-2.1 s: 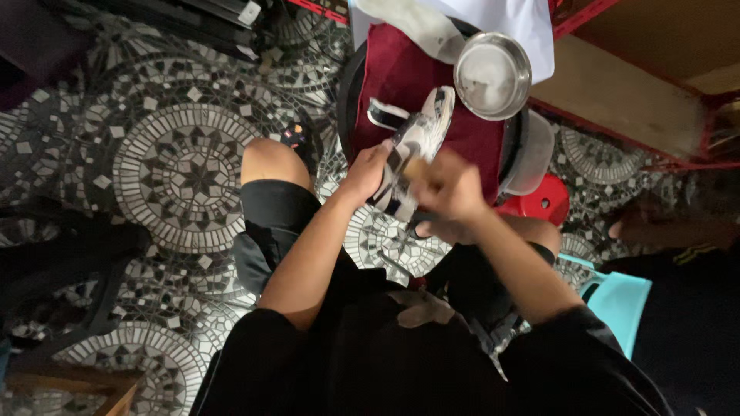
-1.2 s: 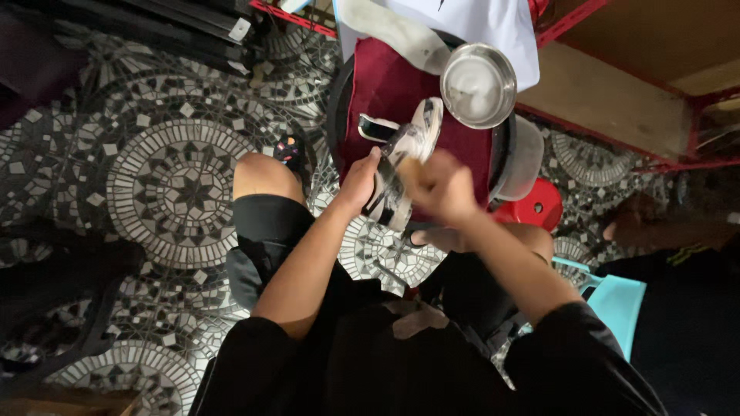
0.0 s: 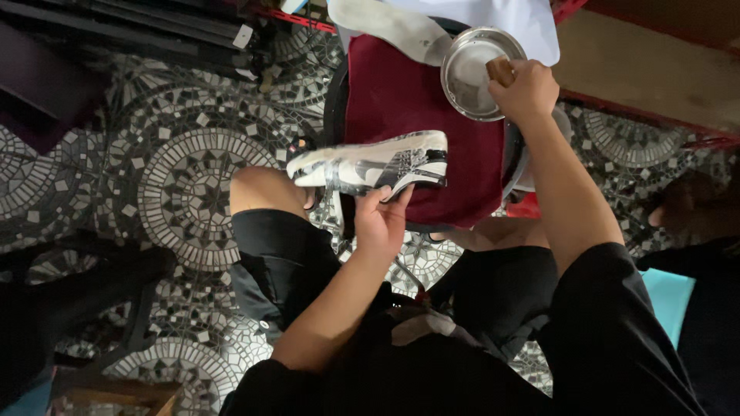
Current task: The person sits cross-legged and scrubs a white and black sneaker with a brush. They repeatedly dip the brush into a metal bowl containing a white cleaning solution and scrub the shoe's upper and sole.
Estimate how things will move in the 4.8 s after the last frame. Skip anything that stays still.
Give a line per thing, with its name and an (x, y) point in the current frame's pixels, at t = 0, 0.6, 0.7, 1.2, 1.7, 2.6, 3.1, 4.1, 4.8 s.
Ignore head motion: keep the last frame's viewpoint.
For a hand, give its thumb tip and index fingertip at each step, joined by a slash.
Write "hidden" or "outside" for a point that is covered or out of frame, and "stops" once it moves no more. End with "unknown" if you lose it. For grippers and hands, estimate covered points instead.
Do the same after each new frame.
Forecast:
white and black sneaker: (370, 165) (374, 178) (368, 175) (372, 182) (373, 183) (426, 164) (416, 170) stops
wooden scrub brush: (501, 73) (482, 142) (462, 170) (451, 186) (459, 194) (464, 189) (427, 155) (417, 175) (419, 176)
left hand: (388, 190)/(375, 176) (402, 196)/(389, 193) (401, 181)/(394, 188) (394, 180)/(397, 194) (384, 183)/(390, 195) (441, 185)/(430, 187) (401, 192)/(405, 193) (395, 193)/(406, 195) (398, 184)/(408, 193)
right hand: (496, 84)/(507, 88) (486, 143)/(492, 140) (465, 176)/(475, 163) (448, 195)/(459, 182) (453, 199)/(463, 199) (478, 188)/(480, 172) (421, 171)/(433, 148) (418, 181)/(426, 173) (418, 183)/(424, 181)

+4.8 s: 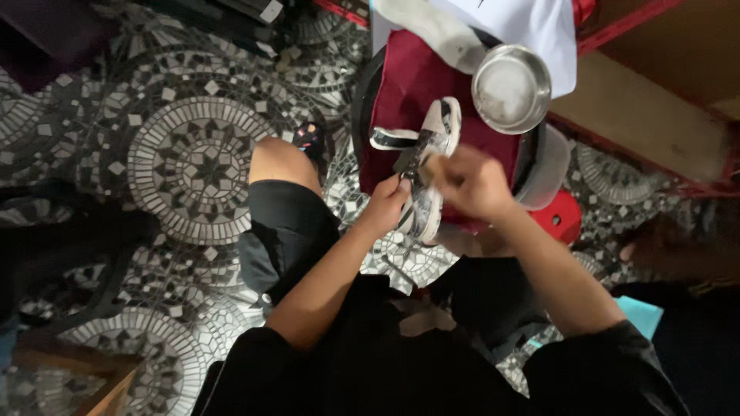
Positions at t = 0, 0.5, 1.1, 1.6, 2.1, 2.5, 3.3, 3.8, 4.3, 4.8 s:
wooden scrub brush: (435, 170) (440, 158) (434, 175) (533, 82) (534, 73) (490, 113) (428, 186) (431, 181) (433, 168) (426, 179)
left hand: (408, 178)/(415, 188) (401, 179)/(408, 188) (400, 173)/(410, 169) (399, 171)/(409, 165) (400, 172)/(409, 165) (414, 173)/(418, 168) (405, 168)/(410, 162) (398, 171)/(406, 163) (403, 174)/(411, 171) (405, 173)/(406, 170)
right hand: (433, 176)/(439, 175) (438, 168)/(448, 157) (428, 193)/(434, 173) (526, 89)/(535, 87) (529, 75)/(536, 73) (493, 116)/(497, 108) (426, 196)/(434, 192) (425, 186)/(436, 183) (430, 170)/(437, 173) (422, 179)/(428, 183)

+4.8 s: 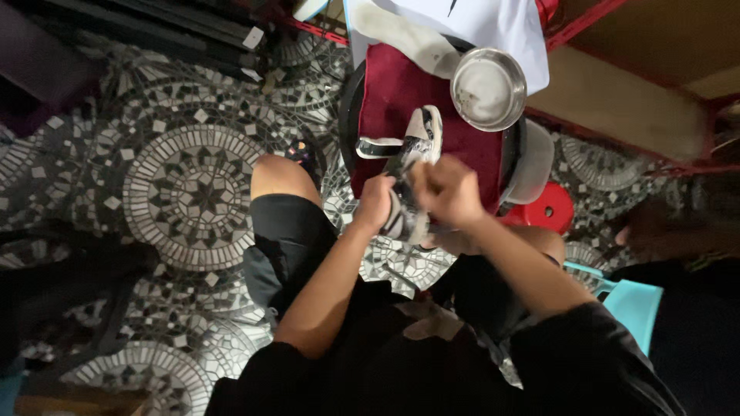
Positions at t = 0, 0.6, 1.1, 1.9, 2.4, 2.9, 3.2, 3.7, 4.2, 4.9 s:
white and black sneaker: (414, 169) (416, 172) (418, 170) (416, 174) (411, 173) (413, 176) (414, 179) (414, 178) (414, 170) (418, 184)
wooden scrub brush: (420, 178) (425, 159) (420, 177) (430, 146) (433, 142) (435, 139) (435, 152) (430, 151) (408, 197) (436, 120)
right hand: (416, 178)/(422, 181) (418, 171)/(423, 154) (417, 188)/(420, 173) (424, 161)/(432, 140) (427, 154)/(436, 136) (428, 152)/(437, 131) (429, 162)/(439, 151) (423, 165)/(434, 153) (408, 214)/(410, 198) (430, 137)/(438, 125)

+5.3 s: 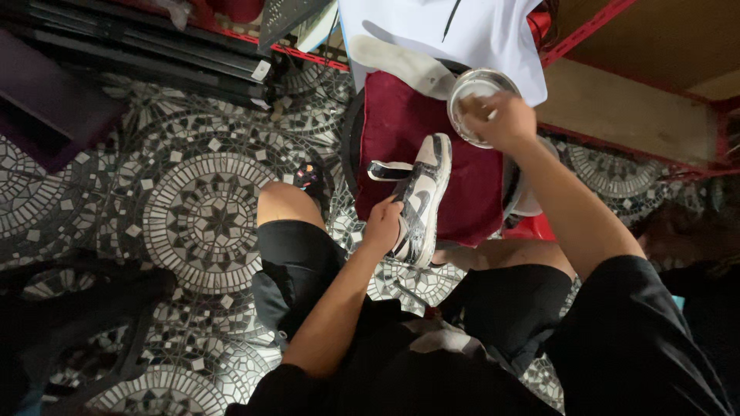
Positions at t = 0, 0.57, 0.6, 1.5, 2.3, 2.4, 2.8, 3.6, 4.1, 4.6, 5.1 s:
white and black sneaker: (421, 200) (420, 196) (420, 196) (428, 199) (437, 197) (442, 199) (448, 206) (406, 148) (424, 150) (416, 178) (439, 188)
wooden scrub brush: (474, 107) (514, 106) (517, 105) (518, 218) (529, 216) (527, 210) (499, 202) (495, 99) (490, 107) (515, 105) (491, 168)
left hand: (403, 202)/(404, 194) (411, 218)/(411, 228) (411, 217)/(415, 224) (431, 225)/(442, 223) (426, 220)/(451, 238) (434, 231)/(479, 267) (409, 202)/(417, 185) (427, 165)/(423, 150) (381, 157)/(404, 131) (371, 180)/(401, 160) (407, 195)/(439, 174)
right hand: (464, 121)/(476, 105) (520, 99)/(526, 114) (521, 101)/(527, 115) (535, 218)/(512, 202) (553, 213)/(523, 187) (551, 207)/(521, 177) (514, 180)/(475, 197) (488, 105)/(494, 106) (487, 111)/(499, 118) (511, 111)/(519, 109) (494, 181)/(513, 150)

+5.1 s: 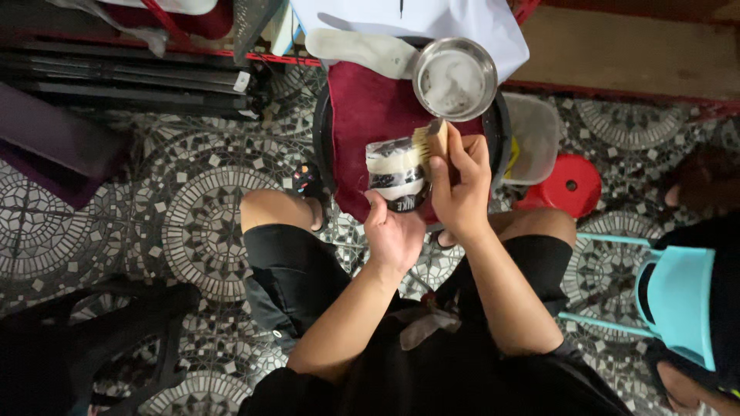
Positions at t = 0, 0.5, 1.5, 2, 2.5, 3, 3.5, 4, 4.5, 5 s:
white and black sneaker: (395, 171) (393, 172) (402, 154) (404, 162) (404, 158) (382, 179) (370, 175) (343, 154) (352, 151) (404, 158)
wooden scrub brush: (432, 143) (415, 162) (449, 143) (449, 161) (435, 176) (473, 182) (400, 187) (411, 187) (403, 195) (421, 191)
left hand: (363, 183)/(395, 156) (358, 188)/(380, 159) (384, 157)/(406, 133) (393, 175)/(422, 150) (381, 177)/(410, 152) (341, 200)/(356, 180) (326, 201)/(342, 188) (350, 216)/(373, 225) (353, 208)/(335, 195) (441, 249)/(416, 203)
right hand: (439, 156)/(450, 121) (423, 174)/(426, 143) (451, 156)/(461, 133) (443, 177)/(465, 148) (432, 191)/(440, 169) (479, 186)/(489, 171) (399, 199)/(414, 177) (417, 189)/(412, 181) (415, 196)/(409, 197) (429, 179)/(419, 187)

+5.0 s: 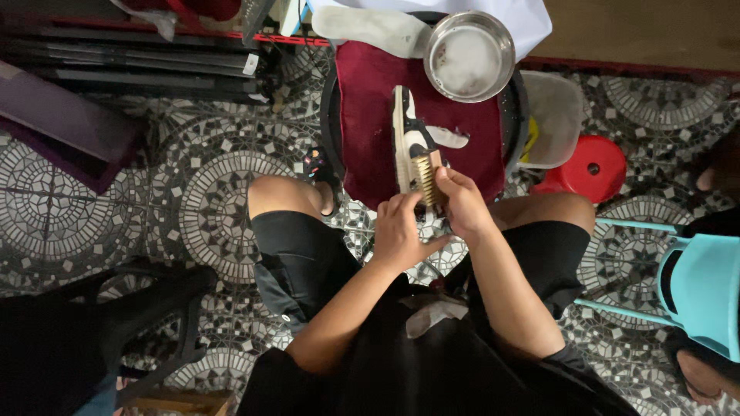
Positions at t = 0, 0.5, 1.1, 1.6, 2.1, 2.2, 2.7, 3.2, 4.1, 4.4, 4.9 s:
white and black sneaker: (412, 144) (411, 137) (413, 146) (409, 147) (406, 147) (410, 164) (411, 163) (416, 144) (422, 156) (422, 156) (409, 156)
wooden scrub brush: (429, 179) (432, 180) (441, 177) (442, 179) (440, 170) (428, 123) (427, 126) (435, 152) (552, 192) (530, 189) (526, 188)
left hand: (449, 239)/(422, 192) (421, 192)/(436, 155) (440, 188)/(433, 162) (436, 193)/(434, 170) (437, 185)/(433, 170) (426, 138)/(419, 126) (425, 143)/(419, 126) (433, 170)/(424, 151) (462, 188)/(479, 187) (424, 176)/(449, 166) (423, 176)/(435, 169)
right hand: (437, 167)/(427, 175) (429, 166)/(421, 156) (447, 158)/(434, 175) (450, 163)/(439, 165) (444, 164)/(432, 169) (441, 165)/(429, 168) (443, 167)/(431, 170) (460, 163)/(457, 151) (565, 183)/(548, 174) (548, 179)/(541, 170) (550, 183)/(527, 174)

